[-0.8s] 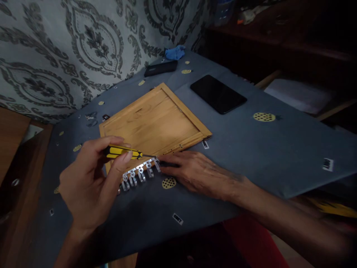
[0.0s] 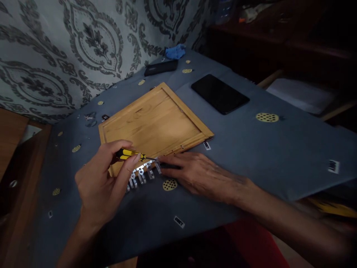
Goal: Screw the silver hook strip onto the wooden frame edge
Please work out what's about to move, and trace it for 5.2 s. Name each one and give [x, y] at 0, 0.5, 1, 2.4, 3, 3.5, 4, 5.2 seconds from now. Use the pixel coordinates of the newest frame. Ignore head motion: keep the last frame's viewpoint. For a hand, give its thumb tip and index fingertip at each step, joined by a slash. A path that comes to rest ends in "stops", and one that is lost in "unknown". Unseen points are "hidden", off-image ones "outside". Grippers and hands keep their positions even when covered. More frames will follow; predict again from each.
yellow and black screwdriver: [138, 156] [138, 159] [142, 158] hidden [136, 159] [139, 158] [141, 158] [118, 157]

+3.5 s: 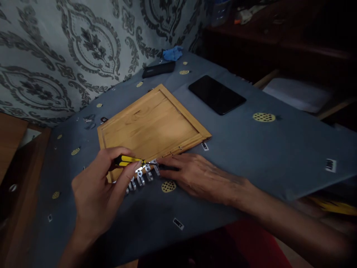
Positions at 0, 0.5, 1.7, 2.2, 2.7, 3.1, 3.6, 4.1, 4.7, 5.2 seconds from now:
yellow and black screwdriver: [136, 160] [138, 160] [114, 160] [105, 157] [112, 157] [122, 163] [121, 164] [107, 163] [106, 168] [112, 167]
left hand: [134, 159]/[131, 154] [136, 158]/[130, 155] [108, 160]/[102, 150] [97, 156]/[93, 150] [103, 155]/[103, 154] [112, 160]/[112, 161] [115, 168]/[116, 163] [100, 167]/[100, 163] [101, 168]/[101, 163] [108, 167]/[107, 164]
right hand: [175, 177]/[157, 175] [175, 176]/[157, 175] [175, 176]/[157, 175] [173, 165]/[158, 168] [164, 164]/[149, 165] [146, 189]/[141, 166] [150, 181]/[142, 168] [149, 183]/[145, 167] [151, 181]/[145, 167] [152, 180]/[144, 169]

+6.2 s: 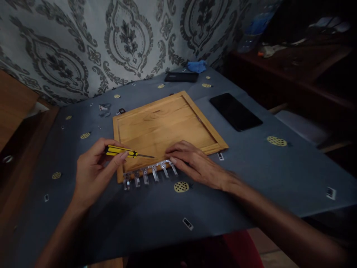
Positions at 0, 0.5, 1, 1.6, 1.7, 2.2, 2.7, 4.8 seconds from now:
yellow and black screwdriver: [129, 153] [127, 152] [126, 148] [128, 149] [128, 150] [132, 150] [140, 138] [141, 136]
left hand: [126, 151]/[123, 148] [124, 151]/[122, 148] [125, 144]/[121, 144] [124, 148]/[123, 148] [124, 149]/[123, 148] [127, 151]/[126, 151] [135, 139]/[133, 136] unknown
right hand: [170, 159]/[164, 162] [170, 161]/[164, 163] [169, 159]/[162, 162] [163, 160]/[159, 164] [163, 161]/[159, 164] [157, 186]/[155, 159] [166, 163]/[162, 152] [173, 148]/[169, 149]

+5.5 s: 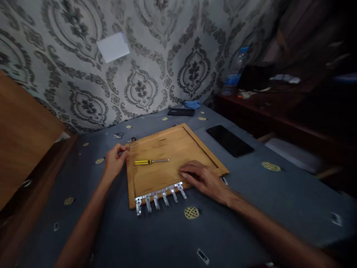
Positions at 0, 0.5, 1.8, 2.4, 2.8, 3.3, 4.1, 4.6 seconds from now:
single silver metal hook: [126, 150] [150, 159] [178, 177] [195, 186] stops
left hand: [130, 149]/[128, 145] [148, 158]/[144, 159] [175, 172]/[176, 171] [178, 177]/[180, 176] [189, 201]/[187, 184] [191, 202]/[188, 185] [192, 200]/[186, 188] [191, 197]/[186, 189]
right hand: [182, 174]/[178, 176] [184, 173]/[179, 169] [184, 187]/[181, 184] [198, 197]/[198, 201] [195, 196]/[196, 202] [195, 196]/[195, 204] [197, 195]/[196, 203] [200, 193]/[193, 195]

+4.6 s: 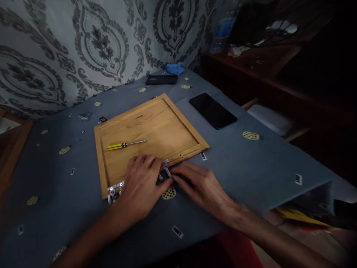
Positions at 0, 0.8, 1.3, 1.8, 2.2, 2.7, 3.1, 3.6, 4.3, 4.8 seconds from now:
right hand: [175, 174]/[168, 176] [175, 173]/[161, 168] [174, 173]/[162, 169] [173, 173]/[163, 169] [173, 174]/[164, 171] stops

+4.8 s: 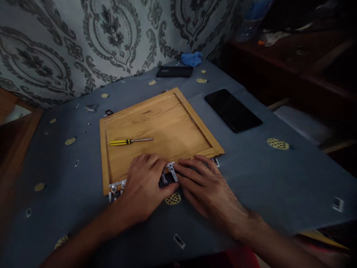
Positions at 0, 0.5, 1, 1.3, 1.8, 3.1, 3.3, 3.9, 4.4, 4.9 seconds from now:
left hand: [172, 181]/[169, 168] [174, 181]/[170, 169] [173, 181]/[170, 169] [172, 180]/[170, 168] [172, 180]/[171, 166] [103, 133]/[109, 132] [101, 133]/[102, 133] [82, 131]/[78, 128] [88, 131]/[85, 127] [86, 134]/[83, 131]

